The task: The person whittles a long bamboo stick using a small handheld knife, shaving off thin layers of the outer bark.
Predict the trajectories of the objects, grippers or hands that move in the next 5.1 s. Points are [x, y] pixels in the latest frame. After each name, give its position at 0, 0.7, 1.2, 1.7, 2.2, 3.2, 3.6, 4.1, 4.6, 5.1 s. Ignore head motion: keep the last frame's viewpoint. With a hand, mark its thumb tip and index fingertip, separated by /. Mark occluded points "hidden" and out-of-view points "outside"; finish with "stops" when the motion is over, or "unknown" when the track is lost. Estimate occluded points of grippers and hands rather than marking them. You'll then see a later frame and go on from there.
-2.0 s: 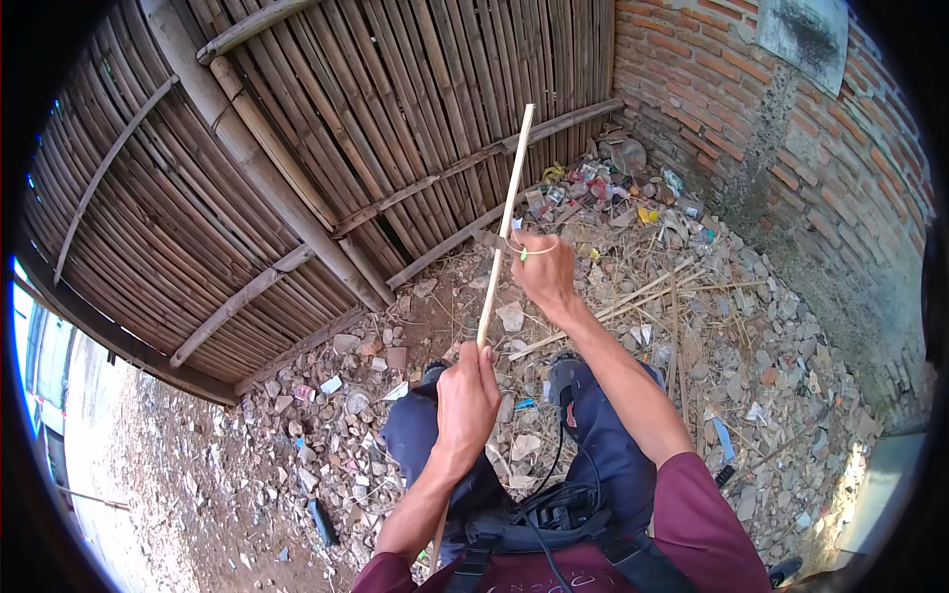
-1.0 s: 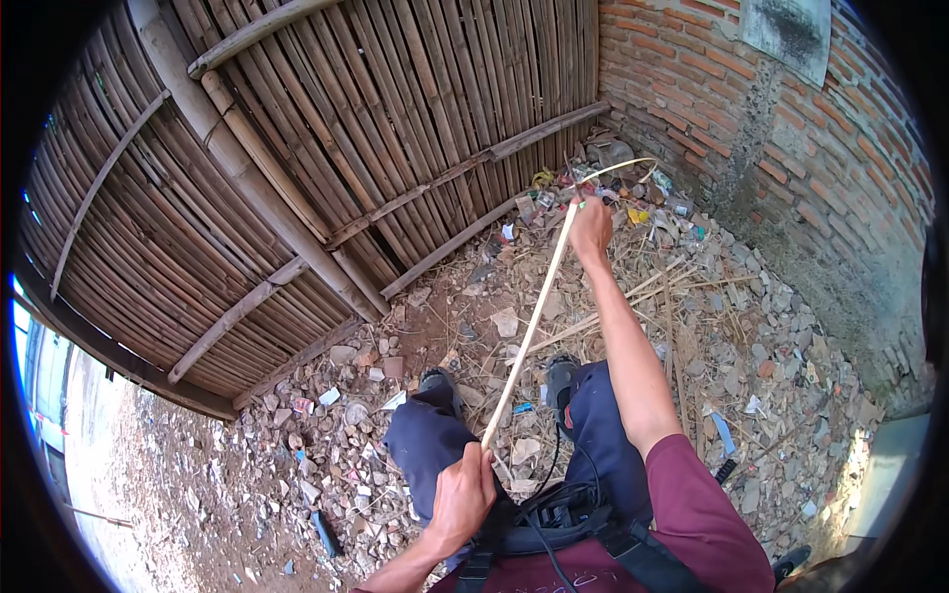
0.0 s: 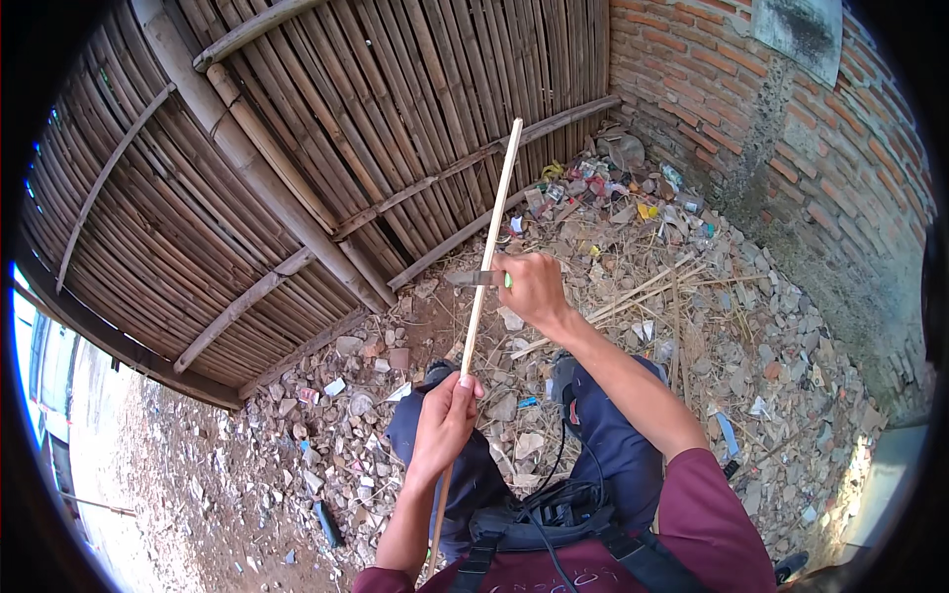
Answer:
long thin bamboo stick: [472, 334] [481, 339] [480, 339] [502, 354] [481, 362] [530, 361] [471, 373] [497, 351] [503, 361] [531, 372]
small knife with green handle: [489, 279] [510, 243] [504, 251] [548, 205] [531, 212] [592, 191] [585, 212] [544, 215] [550, 212] [596, 200]
left hand: [467, 377]/[482, 396] [473, 390]/[480, 412] [473, 392]/[479, 409] [485, 431]/[486, 445] [471, 432]/[473, 450] [497, 455]/[488, 466] [462, 427]/[468, 446] [482, 418]/[485, 432] [488, 434]/[486, 447] [498, 455]/[496, 467]
right hand: [501, 271]/[494, 273] [518, 240]/[510, 244] [515, 243]/[509, 246] [550, 208]/[544, 203] [538, 217]/[536, 207] [582, 199]/[580, 207] [578, 210]/[576, 213] [550, 219]/[545, 207] [554, 217]/[550, 210] [591, 206]/[590, 202]

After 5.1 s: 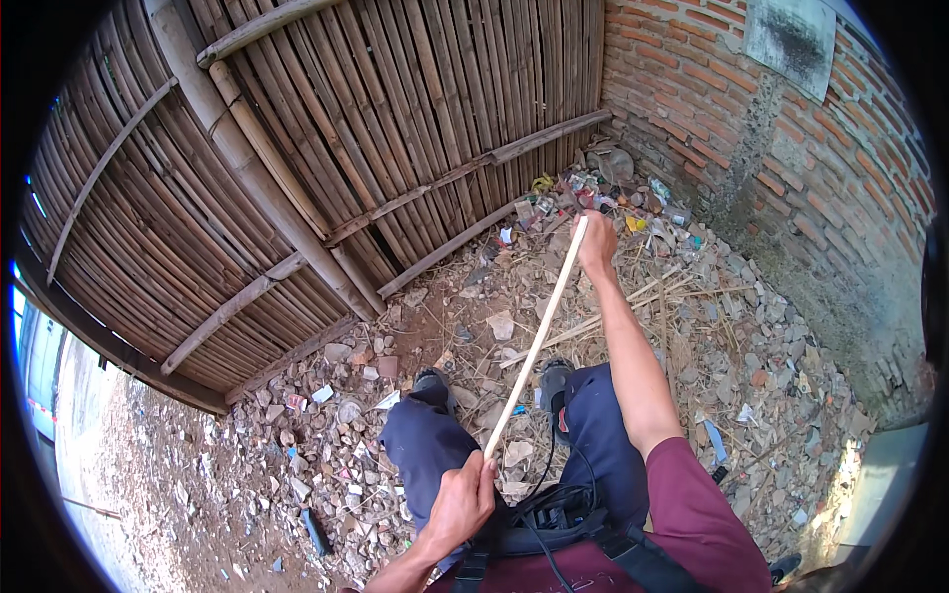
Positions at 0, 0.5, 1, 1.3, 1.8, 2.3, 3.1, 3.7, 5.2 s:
long thin bamboo stick: [523, 378] [446, 389] [452, 433] [448, 443] [465, 449] [390, 379] [388, 375] [517, 433] [518, 333]
small knife with green handle: [584, 215] [564, 248] [614, 242] [729, 383] [641, 511] [648, 485] [671, 481] [645, 509] [588, 258]
left hand: [493, 459]/[491, 472] [450, 413]/[450, 428] [486, 548]/[445, 501] [466, 551]/[439, 518] [470, 549]/[450, 524] [456, 552]/[414, 520] [466, 567]/[411, 539] [474, 563]/[454, 537] [499, 388]/[511, 393]
right hand: [579, 220]/[578, 217] [555, 250]/[559, 254] [596, 261]/[577, 252] [717, 393]/[704, 381] [610, 542]/[606, 516] [614, 522]/[620, 502] [635, 527]/[634, 507] [615, 542]/[622, 524] [546, 278]/[531, 279]

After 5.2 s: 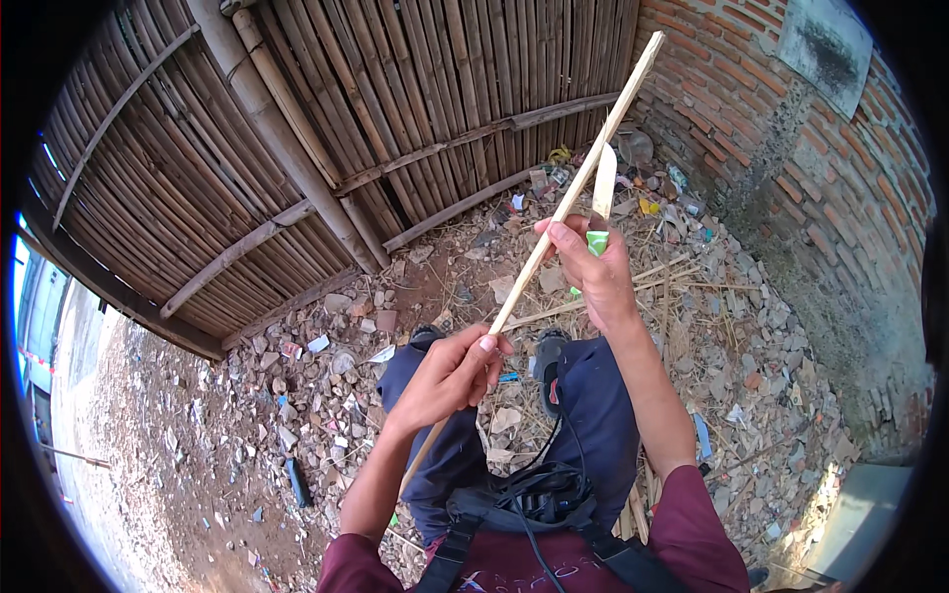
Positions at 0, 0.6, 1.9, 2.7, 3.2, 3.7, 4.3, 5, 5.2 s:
long thin bamboo stick: [520, 283] [491, 276] [484, 277] [484, 290] [488, 296] [480, 294] [482, 295] [483, 300] [493, 300]
small knife with green handle: [601, 215] [516, 256] [500, 244] [498, 273] [497, 278] [497, 279] [497, 279] [523, 242] [524, 249]
left hand: [494, 339]/[506, 347] [479, 318]/[487, 328] [477, 319]/[476, 330] [476, 324]/[481, 337] [482, 328]/[478, 332] [478, 324]/[469, 313] [477, 323]/[467, 307] [469, 341]/[465, 327] [479, 343]/[474, 328]
right hand: [555, 229]/[539, 230] [528, 258]/[519, 246] [523, 230]/[521, 232] [507, 263]/[506, 261] [507, 267]/[507, 265] [503, 269]/[505, 265] [499, 266]/[504, 267] [530, 233]/[527, 238] [528, 235]/[529, 240]

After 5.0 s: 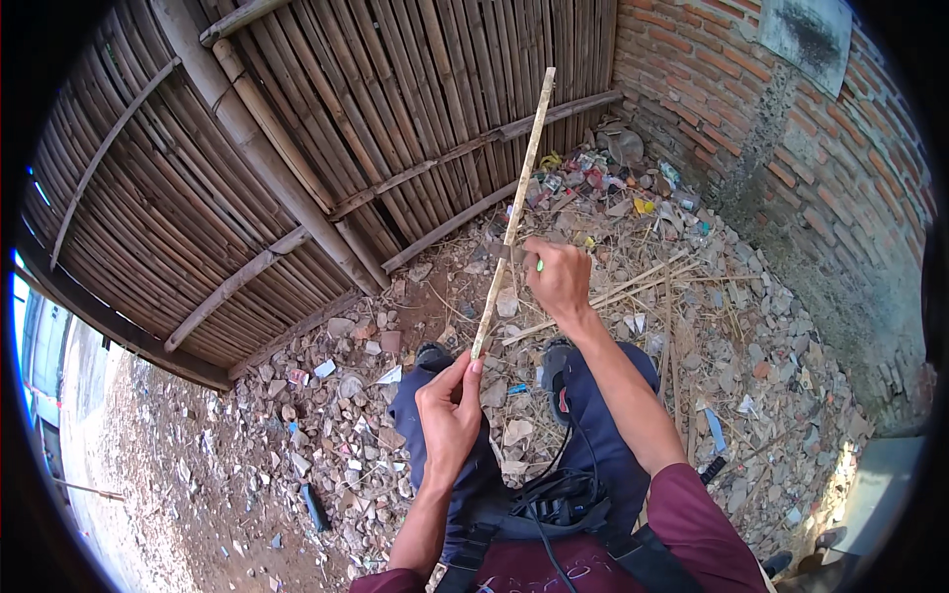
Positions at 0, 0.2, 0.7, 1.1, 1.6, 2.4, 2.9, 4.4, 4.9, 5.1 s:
long thin bamboo stick: [486, 320] [496, 320] [511, 337] [508, 352] [508, 355] [466, 319] [486, 307] [486, 324] [495, 322] [501, 329]
small knife with green handle: [522, 258] [524, 265] [563, 214] [577, 198] [580, 195] [519, 268] [498, 322] [505, 300] [512, 296] [518, 296]
left hand: [476, 363]/[470, 348] [485, 364]/[479, 348] [484, 408]/[484, 395] [468, 442]/[473, 431] [466, 451]/[462, 437] [446, 375]/[460, 381] [471, 374]/[479, 377] [476, 385]/[477, 383] [483, 382]/[482, 381] [489, 392]/[488, 389]
right hand: [528, 248]/[526, 253] [527, 250]/[528, 256] [572, 205]/[566, 208] [583, 203]/[576, 205] [584, 194]/[585, 198] [531, 266]/[527, 268] [502, 307]/[503, 306] [510, 290]/[517, 291] [518, 285]/[521, 287] [523, 283]/[526, 285]

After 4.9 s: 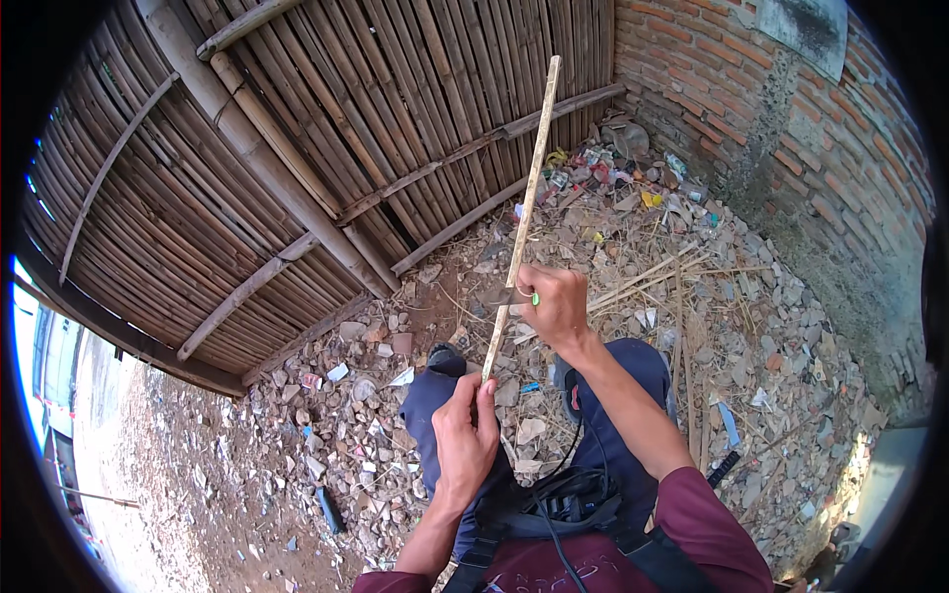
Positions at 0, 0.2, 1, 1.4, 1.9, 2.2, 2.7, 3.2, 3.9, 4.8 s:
long thin bamboo stick: [500, 323] [507, 330] [509, 333] [518, 341] [526, 354] [498, 370] [450, 338] [486, 298] [511, 311] [545, 309]
small knife with green handle: [517, 296] [523, 297] [547, 244] [551, 251] [602, 184] [645, 193] [616, 252] [516, 329] [521, 340] [581, 264]
left hand: [489, 384]/[489, 383] [496, 394]/[495, 391] [485, 436]/[484, 435] [487, 441]/[488, 439] [480, 465]/[480, 465] [463, 466]/[471, 469] [444, 396]/[456, 397] [467, 397]/[484, 401] [494, 397]/[496, 381] [517, 403]/[510, 370]
right hand: [523, 285]/[526, 287] [528, 284]/[530, 285] [554, 239]/[553, 246] [552, 233]/[551, 239] [610, 186]/[606, 181] [640, 201]/[640, 208] [612, 264]/[624, 250] [537, 345]/[537, 327] [534, 332]/[529, 325] [585, 256]/[588, 260]

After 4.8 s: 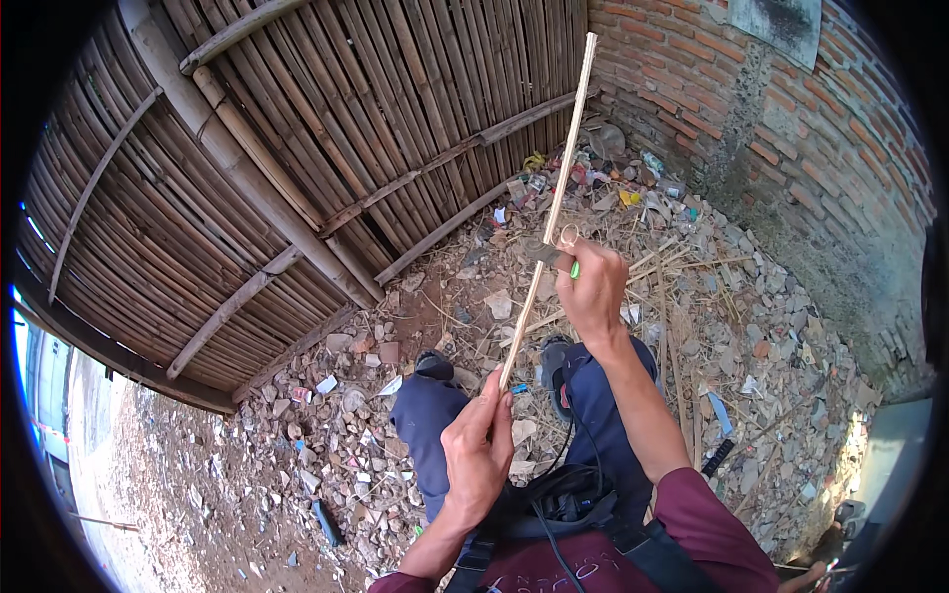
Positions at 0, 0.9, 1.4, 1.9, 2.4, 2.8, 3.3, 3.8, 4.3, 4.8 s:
long thin bamboo stick: [528, 305] [547, 321] [541, 314] [528, 323] [520, 331] [532, 340] [459, 364] [438, 335] [470, 305] [476, 304]
small knife with green handle: [560, 261] [575, 240] [569, 257] [578, 196] [571, 190] [593, 154] [636, 222] [644, 289] [505, 275] [496, 280]
left hand: [505, 399]/[497, 367] [519, 411]/[512, 380] [509, 415]/[502, 387] [493, 435]/[487, 411] [482, 443]/[475, 420] [487, 451]/[481, 430] [443, 452]/[446, 440] [438, 379]/[448, 387] [468, 335]/[488, 347] [473, 343]/[486, 359]
right hand: [564, 253]/[568, 256] [576, 238]/[574, 238] [566, 252]/[560, 238] [577, 191]/[572, 178] [569, 181]/[570, 179] [590, 156]/[589, 161] [629, 231]/[628, 237] [636, 300]/[626, 305] [520, 272]/[512, 266] [504, 278]/[502, 277]

